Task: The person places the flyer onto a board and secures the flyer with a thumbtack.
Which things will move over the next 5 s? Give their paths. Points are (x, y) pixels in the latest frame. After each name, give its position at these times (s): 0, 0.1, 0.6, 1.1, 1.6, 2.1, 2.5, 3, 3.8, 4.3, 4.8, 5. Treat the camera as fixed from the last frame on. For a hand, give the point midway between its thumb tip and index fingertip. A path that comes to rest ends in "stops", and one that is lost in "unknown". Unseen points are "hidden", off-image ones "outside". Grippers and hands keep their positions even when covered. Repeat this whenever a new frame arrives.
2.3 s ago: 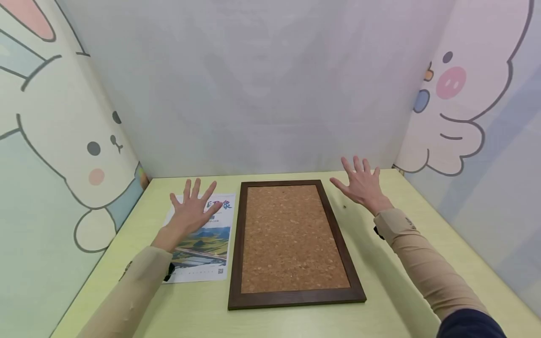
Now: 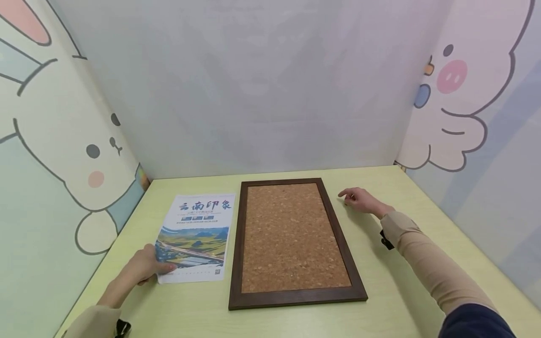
landscape travel flyer: (197, 237) (196, 236) (196, 235) (189, 222) (187, 213) (188, 207) (191, 205) (196, 202) (212, 201) (220, 202) (229, 200) (234, 200)
left hand: (161, 270) (161, 271) (152, 263) (152, 249) (151, 240) (153, 234) (157, 232) (162, 230) (178, 229) (185, 229) (195, 227) (200, 227)

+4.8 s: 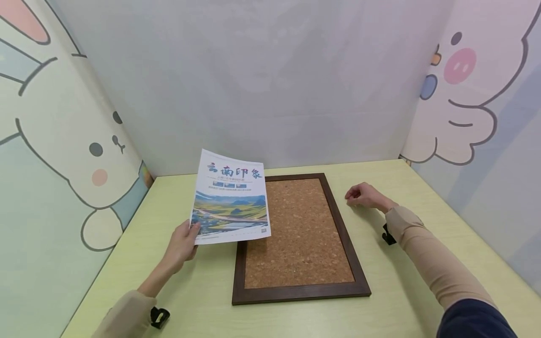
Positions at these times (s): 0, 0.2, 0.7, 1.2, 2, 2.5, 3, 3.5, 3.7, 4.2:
landscape travel flyer: (231, 197) (235, 197) (247, 198) (260, 201) (277, 206) (286, 212) (290, 219) (292, 221) stops
left hand: (198, 224) (202, 224) (215, 225) (229, 227) (246, 230) (256, 236) (262, 239) (266, 242) (267, 247) (260, 240)
right hand: (350, 202) (351, 203) (350, 203) (351, 203) (350, 203) (351, 203) (351, 203) (350, 203) (350, 203) (335, 183)

